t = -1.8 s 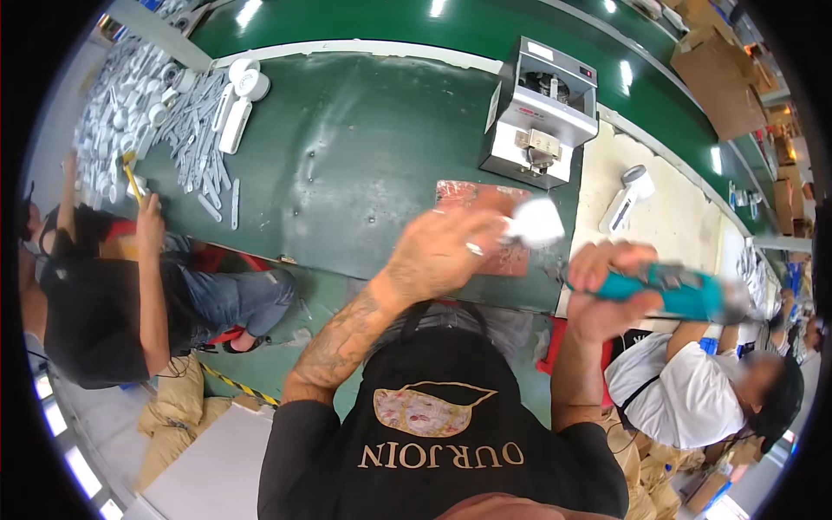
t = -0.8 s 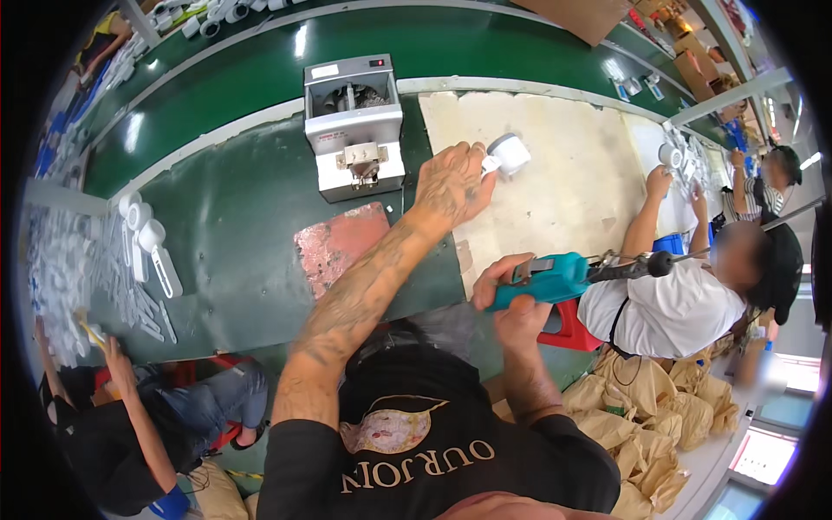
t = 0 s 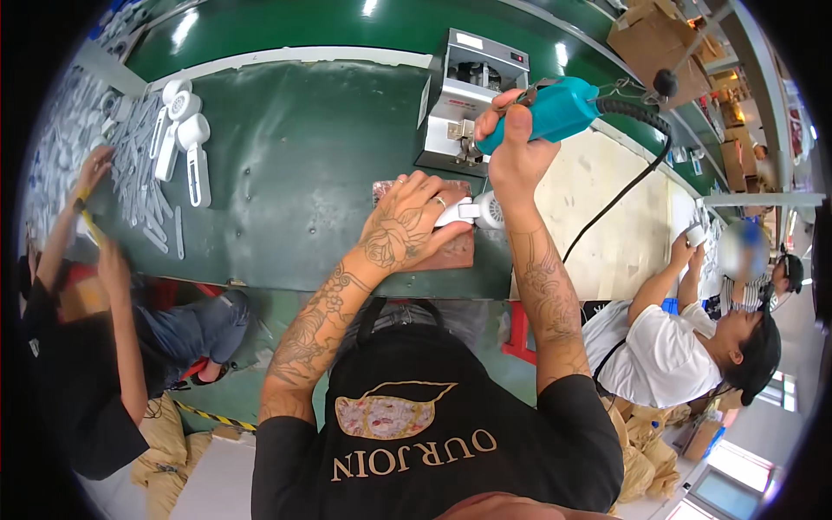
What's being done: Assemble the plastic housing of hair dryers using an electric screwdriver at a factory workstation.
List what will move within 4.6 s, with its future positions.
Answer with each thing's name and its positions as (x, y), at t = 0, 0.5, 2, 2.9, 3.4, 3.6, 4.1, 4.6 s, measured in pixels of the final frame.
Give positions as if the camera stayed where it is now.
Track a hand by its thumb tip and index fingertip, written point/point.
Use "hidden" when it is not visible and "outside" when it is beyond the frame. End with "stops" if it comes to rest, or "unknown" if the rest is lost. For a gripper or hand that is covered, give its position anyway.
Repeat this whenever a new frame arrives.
teal electric screwdriver: (549, 114) (557, 108) (543, 141) (567, 187) (551, 188) (554, 191) (588, 289) (584, 312)
white hair dryer housing: (468, 211) (469, 207) (466, 210) (466, 209) (461, 208) (459, 211) (281, 151) (257, 146)
left hand: (463, 228)/(461, 194) (463, 225)/(461, 192) (462, 226)/(456, 192) (454, 220)/(460, 191) (453, 218)/(458, 191) (453, 226)/(459, 196) (283, 178)/(270, 159) (591, 252)/(595, 222)
right hand: (523, 109)/(502, 102) (523, 104)/(503, 95) (517, 138)/(496, 138) (539, 191)/(512, 167) (513, 196)/(499, 186) (517, 193)/(499, 187) (572, 304)/(547, 262) (565, 329)/(542, 287)

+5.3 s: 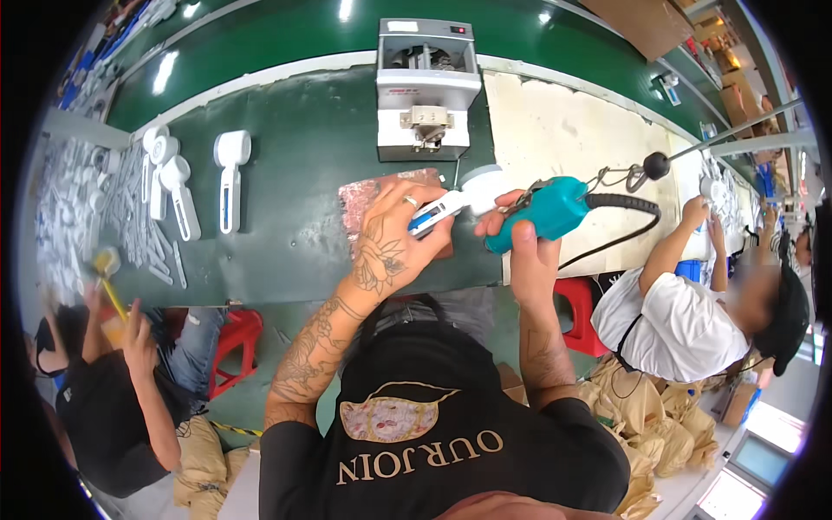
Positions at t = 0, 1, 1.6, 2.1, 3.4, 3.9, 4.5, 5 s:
teal electric screwdriver: (543, 213) (489, 103) (499, 139) (504, 109) (512, 166) (582, 236) (573, 267) (583, 284)
white hair dryer housing: (458, 200) (426, 206) (431, 206) (433, 204) (429, 206) (398, 203) (199, 189) (199, 189)
white hair dryer housing: hidden hidden hidden (564, 141) (564, 141) (564, 141) (564, 141) (561, 162)
left hand: (444, 220)/(440, 195) (430, 223)/(426, 189) (437, 224)/(424, 193) (431, 218)/(425, 186) (425, 214)/(430, 185) (373, 234)/(366, 207) (534, 184)/(513, 158) (550, 169)/(537, 152)
right hand: (523, 221)/(502, 201) (448, 103)/(434, 107) (461, 147)/(449, 147) (459, 110)/(446, 106) (468, 187)/(458, 176) (581, 251)/(521, 216) (551, 294)/(515, 249) (560, 304)/(535, 265)

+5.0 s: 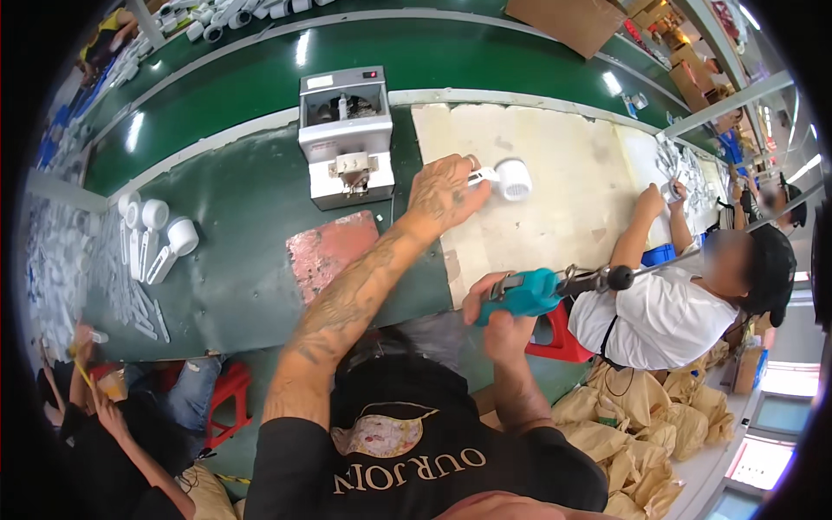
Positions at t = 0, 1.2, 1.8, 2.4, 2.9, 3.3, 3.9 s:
teal electric screwdriver: (523, 295) (388, 121) (413, 160) (401, 154) (387, 123) (405, 126) (401, 132)
white hair dryer housing: (497, 178) (371, 235) (369, 238) stops
left hand: (486, 187)/(473, 173) (372, 251)/(368, 224) (373, 253)/(365, 225) (373, 252)/(366, 222) (368, 248)/(366, 224) stops
right hand: (497, 319)/(475, 284) (347, 138)/(353, 132) (370, 176)/(369, 169) (366, 168)/(370, 170) (347, 135)/(351, 133) (359, 140)/(358, 131) (360, 140)/(359, 146)

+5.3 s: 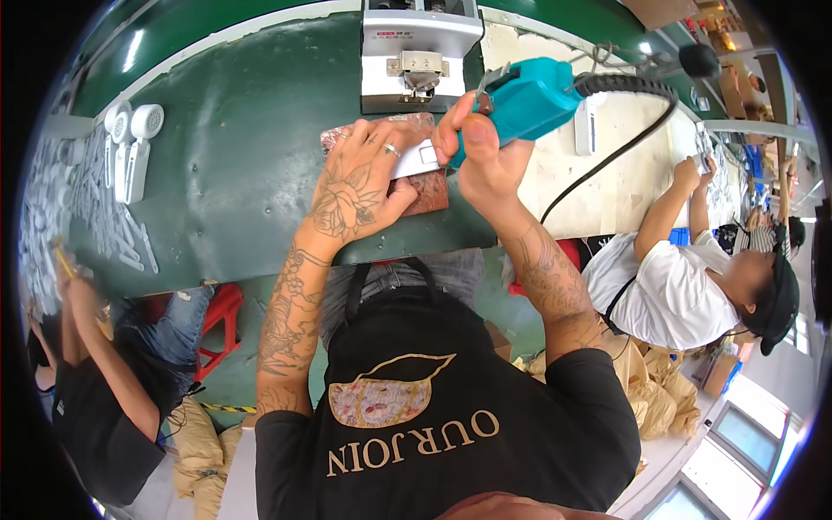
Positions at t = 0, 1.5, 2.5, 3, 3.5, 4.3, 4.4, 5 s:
teal electric screwdriver: (523, 107) (597, 216) (616, 210) (528, 24) (489, 23) (537, 87) (534, 88) (539, 50)
white hair dryer housing: (424, 156) (165, 157) (165, 157) (165, 157) (165, 157) (165, 157) (165, 157) hidden
white hair dryer housing: (586, 121) (586, 121) (510, 152) (441, 164) stops
left hand: (402, 180)/(416, 137) (404, 211)/(394, 154) (492, 157)/(486, 140) (432, 181)/(427, 147) (431, 175)/(427, 138) (433, 178)/(425, 142) (432, 176)/(425, 140) (431, 171)/(420, 143)
right hand: (465, 122)/(457, 117) (569, 226)/(549, 187) (598, 205)/(581, 181) (492, 10)/(460, 15) (447, 21)/(435, 36) (500, 82)/(472, 82) (494, 83)/(471, 87) (482, 36)/(459, 42)

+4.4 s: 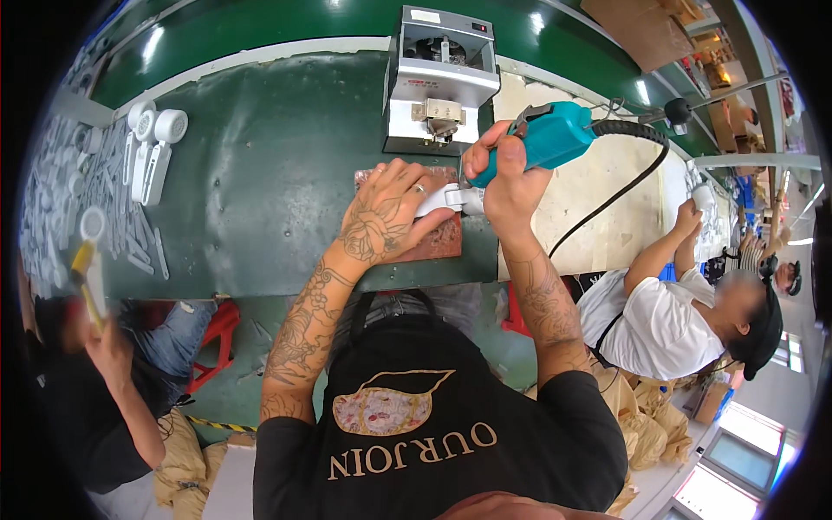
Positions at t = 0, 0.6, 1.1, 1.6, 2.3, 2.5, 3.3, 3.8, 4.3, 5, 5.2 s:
teal electric screwdriver: (541, 140) (548, 107) (520, 99) (551, 164) (555, 177) (629, 283) (613, 301) (612, 267) (584, 186) (515, 87) (581, 212)
white hair dryer housing: (454, 198) (454, 199) (449, 200) (450, 199) (454, 217) (397, 195) (181, 182) stops
white hair dryer housing: hidden (599, 143) (599, 143) (599, 143) (599, 143) (599, 143) (593, 158) (492, 265) (435, 268) (414, 262) (414, 263)
left hand: (445, 213)/(440, 179) (444, 208)/(435, 181) (439, 204)/(430, 183) (439, 206)/(439, 180) (437, 229)/(446, 202) (363, 226)/(355, 200) (579, 163)/(560, 149) (428, 237)/(433, 223) (423, 237)/(421, 215) (425, 233)/(428, 212) (429, 235)/(439, 207)
right hand: (509, 136)/(487, 136) (503, 94)/(480, 95) (484, 91)/(465, 96) (518, 166)/(489, 152) (537, 186)/(503, 174) (634, 306)/(580, 245) (602, 315)/(579, 270) (603, 283)/(569, 238) (570, 197)/(523, 159) (485, 86)/(464, 92) (575, 222)/(509, 171)

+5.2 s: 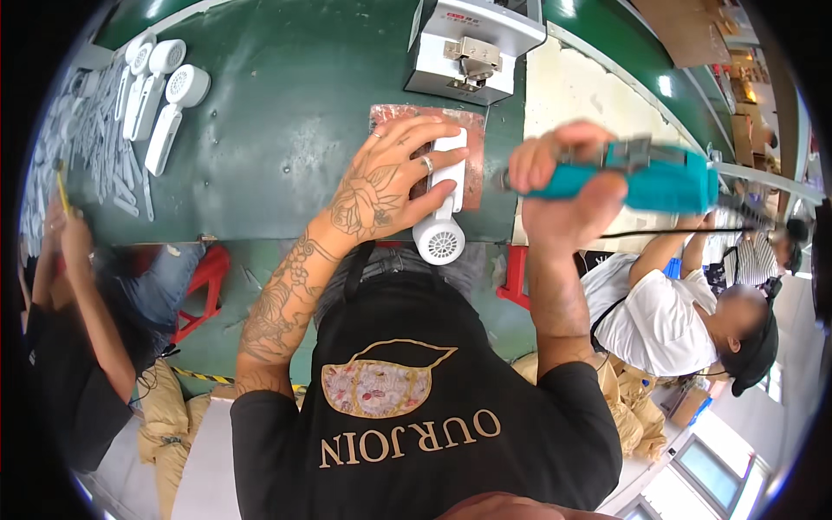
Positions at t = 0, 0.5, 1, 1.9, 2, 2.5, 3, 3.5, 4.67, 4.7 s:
teal electric screwdriver: (632, 179) (587, 215) (564, 223) (561, 31) (572, 44) (567, 216) (539, 218) (530, 224) (640, 256) (638, 253)
white hair dryer housing: (443, 205) (438, 210) (436, 208) (434, 215) (429, 216) (422, 215) (415, 216) (420, 224) (510, 229) (508, 226)
left hand: (446, 184)/(461, 155) (443, 178)/(459, 155) (445, 178)/(460, 153) (440, 169)/(458, 153) (438, 169)/(456, 153) (438, 171)/(459, 151) (437, 175)/(457, 151) (441, 170)/(455, 152) (403, 197)/(432, 190) (401, 194)/(428, 187)
right hand: (629, 188)/(553, 122) (550, 242)/(511, 169) (522, 248)/(494, 193) (514, 18)/(497, 23) (535, 36)/(509, 37) (528, 249)/(482, 169) (486, 243)/(462, 182) (468, 243)/(459, 191) (631, 275)/(598, 206) (632, 272)/(598, 205)

